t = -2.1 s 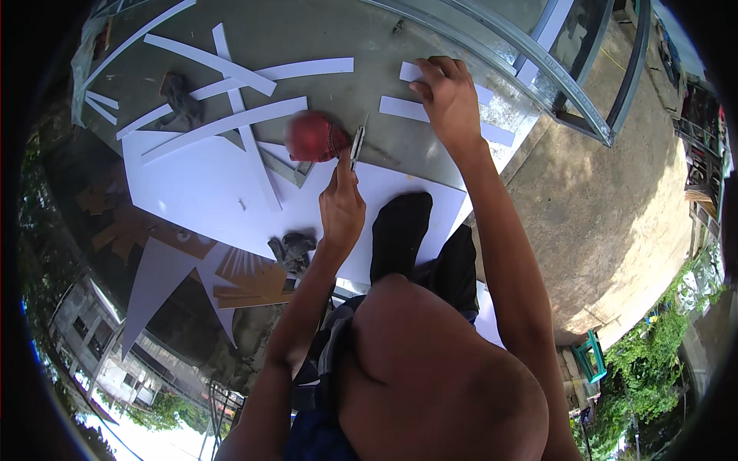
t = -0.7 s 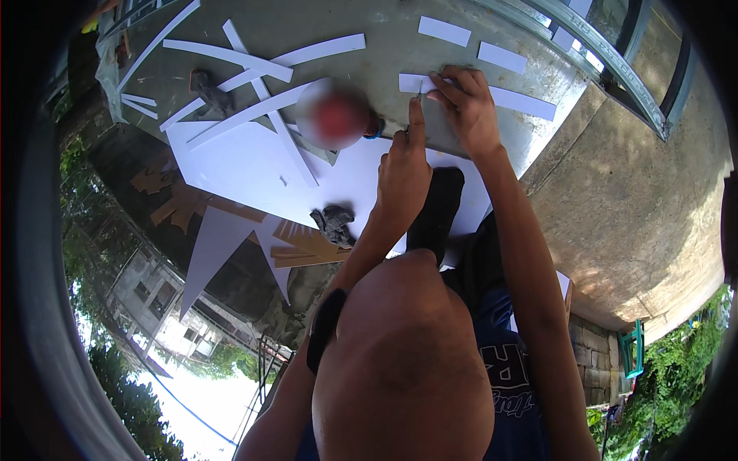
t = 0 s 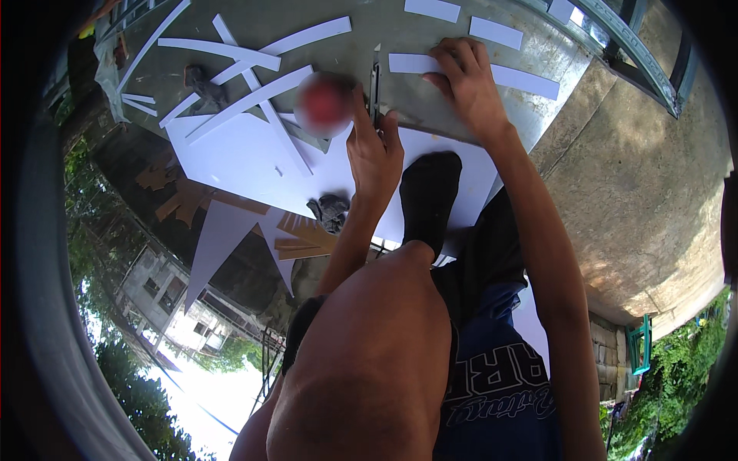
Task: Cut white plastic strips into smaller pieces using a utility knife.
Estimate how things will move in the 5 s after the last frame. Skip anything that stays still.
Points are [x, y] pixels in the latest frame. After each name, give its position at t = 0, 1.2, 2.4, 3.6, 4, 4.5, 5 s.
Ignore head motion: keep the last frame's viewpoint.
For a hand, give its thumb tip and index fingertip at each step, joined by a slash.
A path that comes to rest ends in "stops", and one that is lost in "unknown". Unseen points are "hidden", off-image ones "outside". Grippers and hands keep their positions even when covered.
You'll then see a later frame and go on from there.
silver utility knife: [375, 86] [293, 53] [425, 70] [410, 95] [410, 96] [410, 97] [411, 104]
medium white plastic strip: [484, 74] [451, 88] [447, 63] stops
small square white plastic offcut: hidden [344, 59] [327, 55] stops
left hand: [392, 115]/[363, 88] [343, 57]/[315, 57] [412, 126]/[416, 67] [417, 129]/[420, 63] [409, 121]/[419, 64] [415, 127]/[421, 63] [416, 135]/[420, 74]
right hand: [432, 74]/[432, 47] [381, 76]/[388, 50] [454, 77]/[460, 54] [449, 75]/[456, 54] unknown

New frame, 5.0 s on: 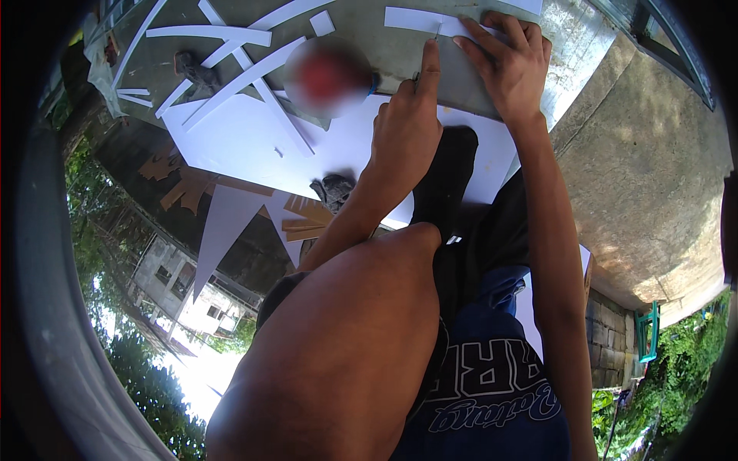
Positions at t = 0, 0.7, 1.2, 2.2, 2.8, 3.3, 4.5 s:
silver utility knife: [420, 74] [439, 45] [463, 74] [460, 87] [404, 91] stops
medium white plastic strip: [454, 27] [466, 28] [469, 22] [490, 20] [486, 45] [509, 93] [504, 116]
left hand: [426, 107]/[429, 41] [418, 107]/[429, 43] [457, 105]/[476, 41] [448, 120]/[464, 59] [421, 91]/[411, 41] [487, 118]/[494, 81] [467, 125]/[472, 97]
right hand: [461, 42]/[464, 21] [496, 47]/[511, 11] [508, 52]/[518, 32] [507, 46]/[512, 23] [520, 73]/[523, 58] [553, 115]/[531, 95] [536, 130]/[544, 123]

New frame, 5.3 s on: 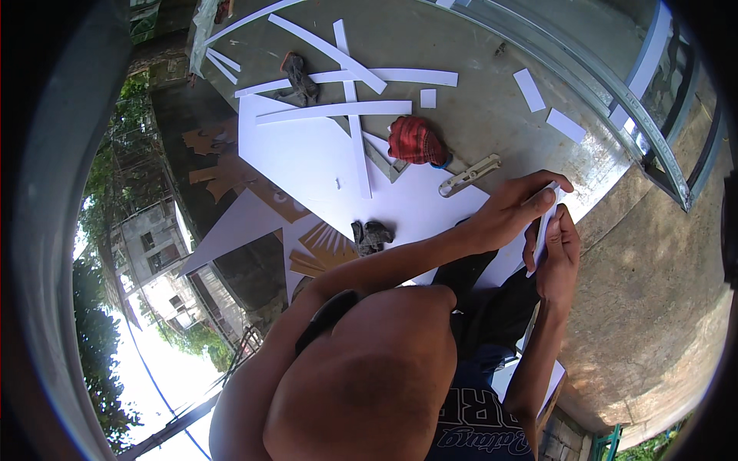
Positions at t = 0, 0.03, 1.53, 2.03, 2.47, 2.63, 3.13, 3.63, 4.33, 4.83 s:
medium white plastic strip: [544, 226] [544, 227] [531, 248] [550, 194] [558, 126] [553, 133] [555, 133] [502, 141] [590, 183] [547, 161]
long white plastic strip: [334, 109] [334, 109] [334, 109] [334, 109] [334, 109] [334, 109] [334, 109] [340, 109] [425, 123] [450, 119]
bunch of short white plastic pieces: hidden hidden hidden [512, 160] [521, 96] [522, 103] [534, 109] [547, 116] stops
left hand: [554, 199]/[565, 191] [552, 202]/[563, 191] [504, 229]/[519, 215] [504, 159]/[515, 152] [512, 104]/[532, 94] [505, 108]/[518, 92] [534, 134]/[545, 121] [445, 133]/[457, 105] [485, 152]/[501, 138] [499, 173]/[497, 137]
right hand: [562, 212]/[544, 223] [560, 213]/[543, 225] [527, 239]/[530, 229] [540, 194]/[551, 186] [555, 139]/[565, 105] [555, 151]/[563, 114] [542, 147]/[561, 106] [518, 146]/[519, 138] [604, 191]/[605, 177] [557, 173]/[579, 159]

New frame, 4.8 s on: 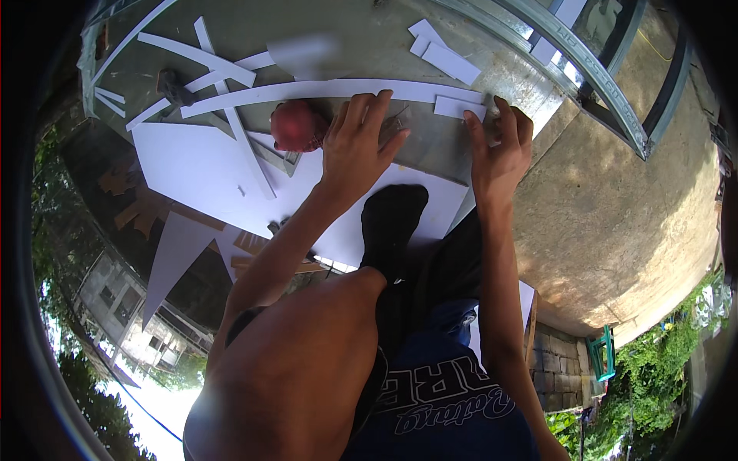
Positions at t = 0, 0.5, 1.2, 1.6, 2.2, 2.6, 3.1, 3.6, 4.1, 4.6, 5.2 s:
silver utility knife: [393, 124] [390, 139] [367, 109] [420, 114] [428, 109] [427, 109] [422, 137] [424, 143] [386, 179] stops
medium white plastic strip: [459, 108] [449, 106] [446, 108] [445, 106] [444, 104] [442, 102] [443, 100] [448, 49] hidden hidden hidden
long white plastic strip: [334, 88] [326, 91] [325, 91] [329, 90] [336, 89] [339, 89] [341, 89] [344, 88] [326, 88] [304, 134] [306, 150]
left hand: [403, 134]/[392, 96] [382, 159]/[382, 137] [370, 131]/[365, 109] [415, 150]/[407, 106] [422, 155]/[414, 104] [423, 152]/[414, 102] [416, 174]/[409, 131] [411, 166]/[415, 136] [410, 110]/[423, 85] [421, 153]/[443, 113] [425, 149]/[439, 122]
right hand: [473, 119]/[497, 100] [463, 121]/[454, 94] [464, 127]/[451, 97] [472, 135]/[452, 97] [464, 129]/[449, 94] [461, 127]/[446, 93] [466, 123]/[450, 92] [463, 65]/[471, 31] [447, 113]/[452, 87] [457, 160]/[484, 118] [466, 148]/[473, 124]

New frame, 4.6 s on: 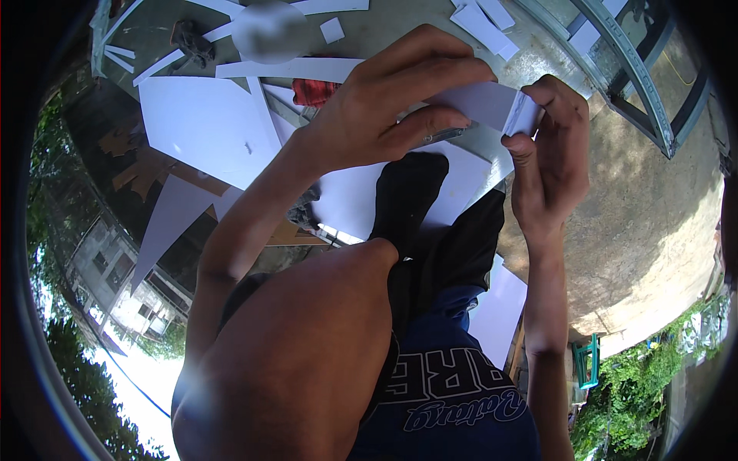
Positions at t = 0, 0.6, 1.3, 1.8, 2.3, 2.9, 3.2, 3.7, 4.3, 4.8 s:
long white plastic strip: [344, 70] [332, 102] [364, 119] stops
bunch of short white plastic pieces: [484, 28] [484, 28] [487, 45] [506, 86] [515, 55] [517, 70] [520, 56] [512, 53] [497, 52] [465, 56]
short white plastic piece: hidden hidden [515, 75] [555, 97] [547, 105] [558, 91] stops
left hand: [458, 116]/[487, 76] [452, 121]/[469, 96] [454, 45]/[483, 34] [489, 78]/[512, 74] [495, 47]/[506, 31] [499, 70]/[516, 58] [498, 63]/[515, 43] [484, 64]/[494, 37] [499, 73]/[515, 56] [471, 84]/[483, 74]
right hand: [495, 127]/[526, 88] [493, 126]/[502, 103] [509, 84]/[523, 65] [551, 99]/[554, 90] [543, 108]/[549, 95] [558, 97]/[557, 80] stops

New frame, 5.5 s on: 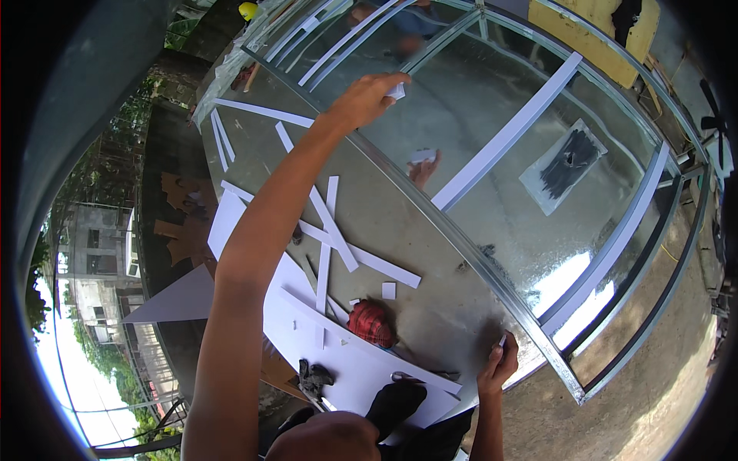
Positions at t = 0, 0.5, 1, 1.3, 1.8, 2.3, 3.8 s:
long white plastic strip: [363, 345] [363, 345] [363, 345] [363, 345] [356, 345] [362, 328] [459, 301]
bunch of short white plastic pieces: [395, 91] [341, 77] [341, 77] hidden hidden hidden hidden
short white plastic piece: [503, 341] [493, 323] [497, 311] [512, 309] [476, 317] [484, 330] [501, 327]
left hand: [392, 99]/[410, 79] [317, 54]/[315, 27] [373, 321]/[370, 296] [386, 354]/[392, 317] [404, 365]/[413, 356] [416, 341]/[429, 332] [456, 299]/[474, 289]
right hand: [499, 346]/[506, 331] [489, 329]/[496, 315] [498, 313]/[496, 305] [507, 310]/[507, 301] [472, 324]/[483, 308] [480, 338]/[487, 320] [504, 342]/[513, 328]

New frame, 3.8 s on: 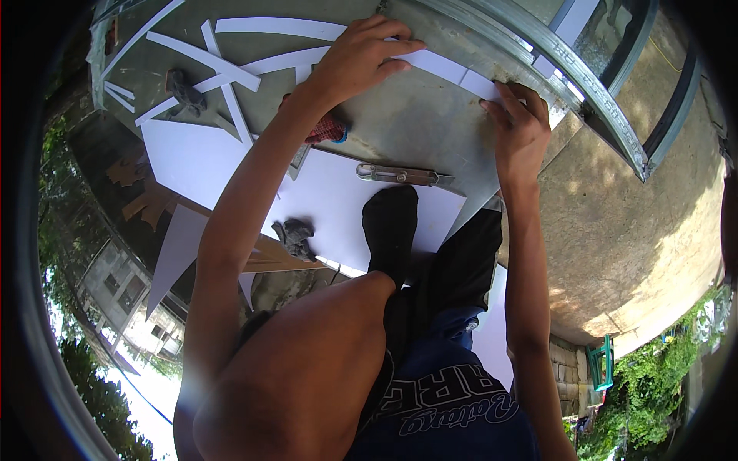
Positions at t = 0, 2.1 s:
silver utility knife: [400, 175] [410, 127]
long white plastic strip: [386, 45] [371, 42]
left hand: [405, 68]/[422, 48] [390, 151]/[389, 136]
right hand: [494, 107]/[499, 84] [492, 107]/[476, 79]

